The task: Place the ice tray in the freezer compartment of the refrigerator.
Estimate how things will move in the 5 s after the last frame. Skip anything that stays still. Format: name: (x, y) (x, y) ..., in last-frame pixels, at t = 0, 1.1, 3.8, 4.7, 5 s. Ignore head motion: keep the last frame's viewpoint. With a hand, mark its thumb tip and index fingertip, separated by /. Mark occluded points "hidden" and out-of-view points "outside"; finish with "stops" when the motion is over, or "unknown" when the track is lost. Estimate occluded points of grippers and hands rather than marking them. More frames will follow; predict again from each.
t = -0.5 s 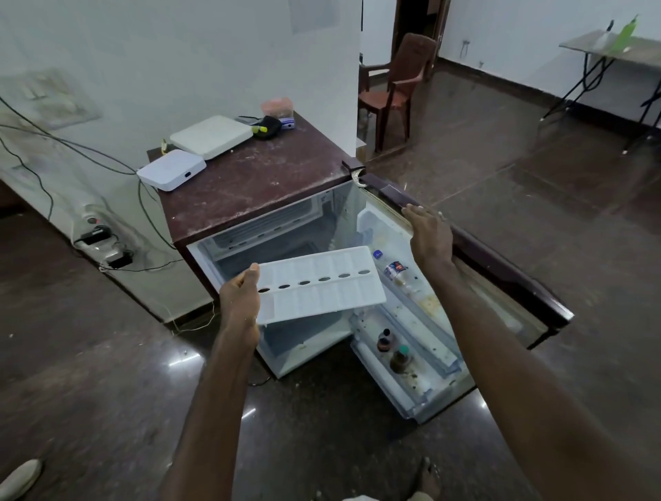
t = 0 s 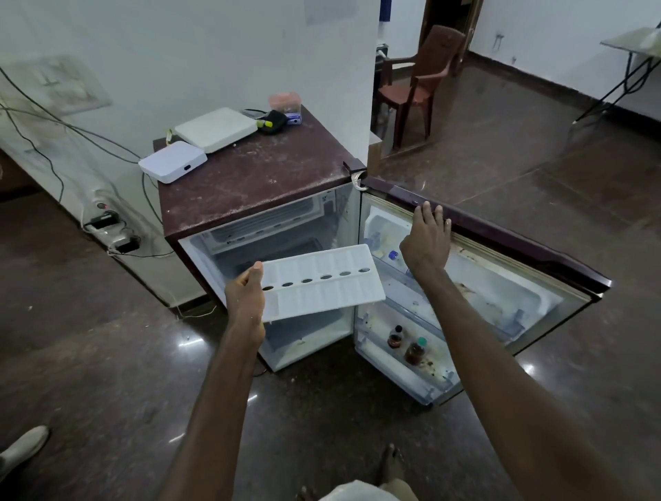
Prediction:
white plastic ice tray: (320, 281) (319, 268) hidden hidden hidden
maroon refrigerator door: (462, 294) (458, 279) (458, 279) (449, 280) (435, 287)
left hand: (261, 263)/(271, 269) (270, 264)/(280, 271) (264, 232)/(255, 229) (446, 223)/(428, 207) (466, 233)/(435, 219)
right hand: (416, 240)/(423, 207) (362, 249)/(360, 248) (314, 228)/(305, 214) (450, 201)/(439, 196) (455, 209)/(435, 202)

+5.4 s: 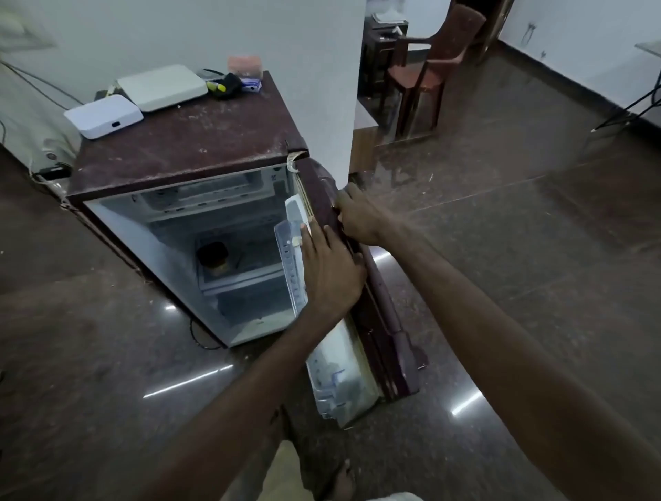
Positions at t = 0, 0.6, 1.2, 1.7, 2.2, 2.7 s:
maroon refrigerator door: (349, 300) (259, 301) (223, 266) (221, 252) (223, 241) (223, 241)
left hand: (354, 251)/(322, 225) (248, 257)/(218, 226) (181, 205)/(154, 179) (174, 191)/(153, 164) (39, 150)/(4, 126) outside
right hand: (344, 215)/(338, 206) (273, 225)/(251, 207) (204, 206)/(210, 177) (198, 191)/(207, 166) (67, 141)/(70, 110) outside

